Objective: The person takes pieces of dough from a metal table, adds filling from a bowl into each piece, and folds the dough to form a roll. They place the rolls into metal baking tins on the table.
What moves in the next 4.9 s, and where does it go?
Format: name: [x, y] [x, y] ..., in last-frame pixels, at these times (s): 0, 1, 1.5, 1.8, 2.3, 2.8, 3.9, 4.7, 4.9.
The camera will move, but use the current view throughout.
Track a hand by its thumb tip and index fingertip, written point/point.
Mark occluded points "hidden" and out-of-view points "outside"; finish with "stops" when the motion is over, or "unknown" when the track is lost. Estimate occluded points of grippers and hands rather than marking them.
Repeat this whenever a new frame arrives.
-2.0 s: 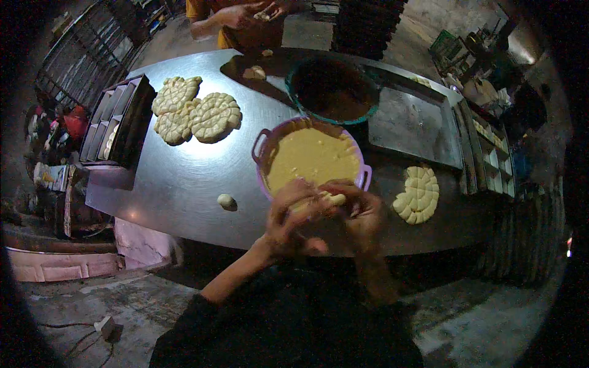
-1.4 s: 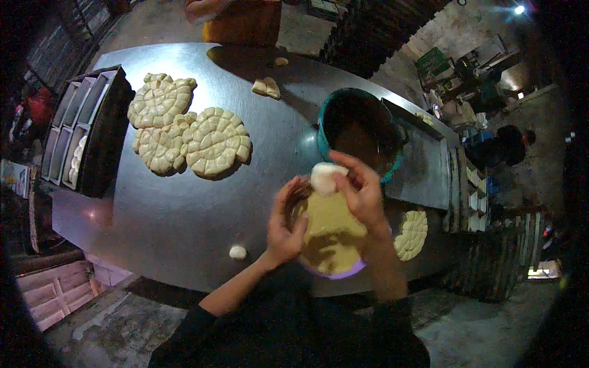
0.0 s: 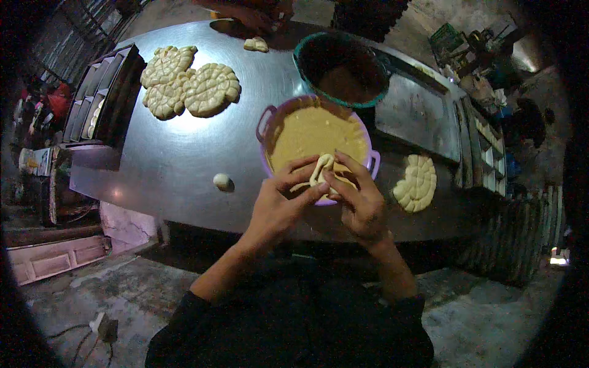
pale dough piece: [324, 173] [322, 247] [222, 211] [223, 185] [227, 168] hidden [221, 172] stops
pale dough piece: hidden hidden hidden hidden hidden [415, 163] [256, 178] [324, 88] [321, 84]
left hand: [320, 186]/[322, 167] [316, 250]/[324, 236] [224, 204]/[233, 207] [212, 181]/[215, 181] [224, 170]/[232, 160] [227, 178]/[233, 164] [278, 193]/[292, 170] [253, 112]/[254, 100] [261, 112]/[264, 102]
right hand: [333, 192]/[329, 169] [319, 252]/[325, 228] [223, 221]/[219, 191] [227, 191]/[232, 177] [260, 206]/[263, 199] [403, 158]/[407, 155] [309, 139]/[286, 130] [330, 70]/[328, 80] [329, 71]/[325, 76]

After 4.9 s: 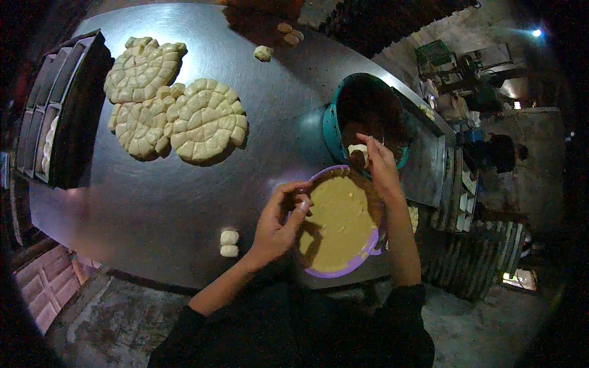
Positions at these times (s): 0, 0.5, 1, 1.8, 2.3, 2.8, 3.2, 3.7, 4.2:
pale dough piece: [358, 155] [354, 253] [389, 298] [371, 340] [283, 322] [254, 258] [250, 252] [244, 254] [244, 254]
left hand: [304, 204]/[304, 186] [328, 241]/[342, 235] [381, 304]/[382, 288] [363, 344]/[366, 335] [276, 313]/[286, 303] [211, 246]/[212, 232] [203, 235]/[203, 220] [232, 259]/[225, 245] [329, 291]/[329, 281]
right hand: [370, 140]/[357, 135] [370, 258]/[370, 235] [382, 304]/[391, 296] [368, 331]/[373, 336] [286, 324]/[287, 313] [255, 264]/[261, 250] [247, 259]/[255, 233] [347, 260]/[349, 254] [359, 268]/[356, 263]

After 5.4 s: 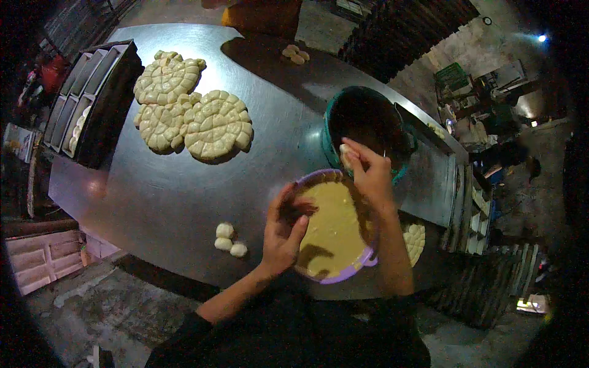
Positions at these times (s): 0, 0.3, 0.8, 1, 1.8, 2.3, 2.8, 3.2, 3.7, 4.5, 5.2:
pale dough piece: [348, 155] [351, 164] [340, 236] [359, 268] [366, 351] [334, 354] [247, 287] [241, 239] stops
pale dough piece: hidden hidden hidden hidden hidden hidden hidden hidden hidden [383, 267] [372, 238]
left hand: [308, 219]/[291, 186] [308, 217]/[307, 194] [318, 226]/[336, 228] [341, 264]/[351, 252] [364, 335]/[365, 327] [334, 337]/[335, 323] [252, 279]/[251, 269] [227, 256]/[232, 222] [247, 234]/[250, 215] [319, 293]/[324, 284] [380, 351]/[404, 327]
right hand: [343, 158]/[348, 135] [353, 145]/[348, 150] [354, 234]/[366, 204] [359, 283]/[370, 259] [369, 353]/[373, 352] [336, 363]/[351, 351] [249, 292]/[253, 271] [248, 242]/[251, 227] [309, 290]/[332, 277] [384, 269]/[387, 262] [390, 309]/[381, 279]

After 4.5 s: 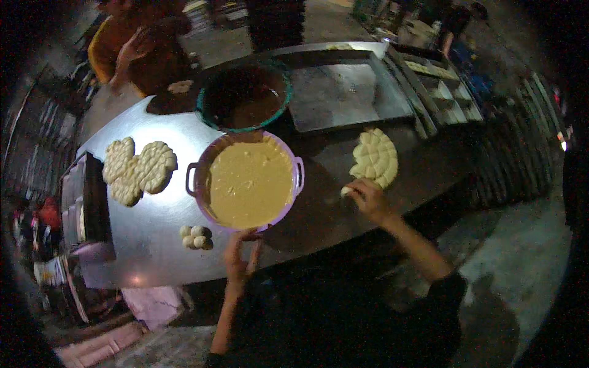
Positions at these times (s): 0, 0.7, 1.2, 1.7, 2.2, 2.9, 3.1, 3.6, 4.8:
pale dough piece: [349, 191] [261, 162] [178, 136] [220, 117] [153, 165] [232, 223] [244, 252] [229, 295] [214, 239]
left hand: [259, 242]/[253, 229] [301, 274]/[286, 222] [196, 168]/[183, 157] [185, 180]/[181, 166] [171, 175]/[193, 168] [253, 225]/[249, 206] [248, 234]/[255, 223] [253, 281]/[250, 261] [194, 230]/[194, 220]
right hand: [352, 193]/[349, 185] [277, 211]/[265, 188] [202, 138]/[209, 110] [230, 102]/[237, 104] [181, 159]/[189, 126] [267, 228]/[259, 208] [274, 252]/[252, 242] [259, 285]/[244, 270] [230, 234]/[228, 229]

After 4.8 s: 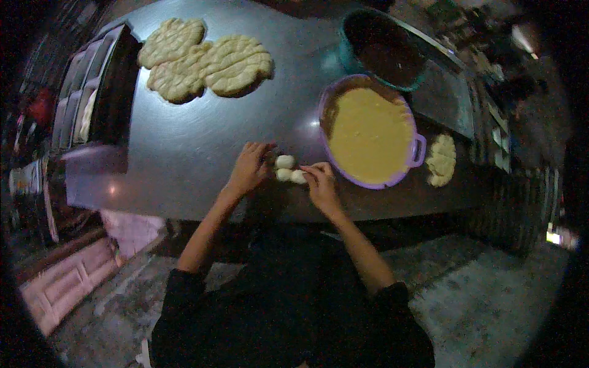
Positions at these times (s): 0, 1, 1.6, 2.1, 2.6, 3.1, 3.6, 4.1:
pale dough piece: hidden [453, 188] [439, 185] [368, 106] [362, 62] [372, 86] [436, 163] [432, 226]
left hand: [266, 159]/[271, 146] [284, 187]/[286, 173] [444, 222]/[446, 184] [387, 141]/[346, 83] [311, 99]/[316, 92] [347, 102]/[353, 104] [436, 180]/[429, 151] [424, 212]/[421, 206]
right hand: [307, 175]/[305, 168] [446, 192]/[450, 184] [432, 198]/[420, 169] [398, 105]/[368, 72] [366, 55]/[357, 62] [389, 78]/[379, 65] [430, 177]/[440, 156] [437, 230]/[440, 227]

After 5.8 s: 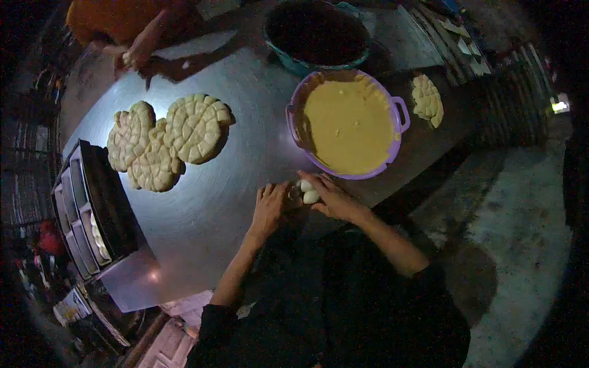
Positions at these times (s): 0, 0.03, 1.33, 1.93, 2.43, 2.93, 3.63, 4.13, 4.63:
pale dough piece: hidden hidden [430, 166] [461, 140] [395, 155] [372, 128] [345, 102] [418, 141] [443, 200]
left hand: [287, 208]/[288, 180] [289, 210]/[289, 181] [427, 156]/[421, 148] [462, 154]/[452, 137] [424, 170]/[397, 121] [265, 120]/[261, 111] [318, 112]/[335, 109] [435, 163]/[412, 134] [430, 192]/[426, 183]
right hand: [313, 202]/[304, 173] [312, 205]/[302, 174] [432, 175]/[435, 164] [462, 146]/[459, 123] [410, 145]/[378, 98] [313, 58]/[311, 57] [353, 86]/[340, 57] [426, 155]/[424, 138] [456, 202]/[459, 203]

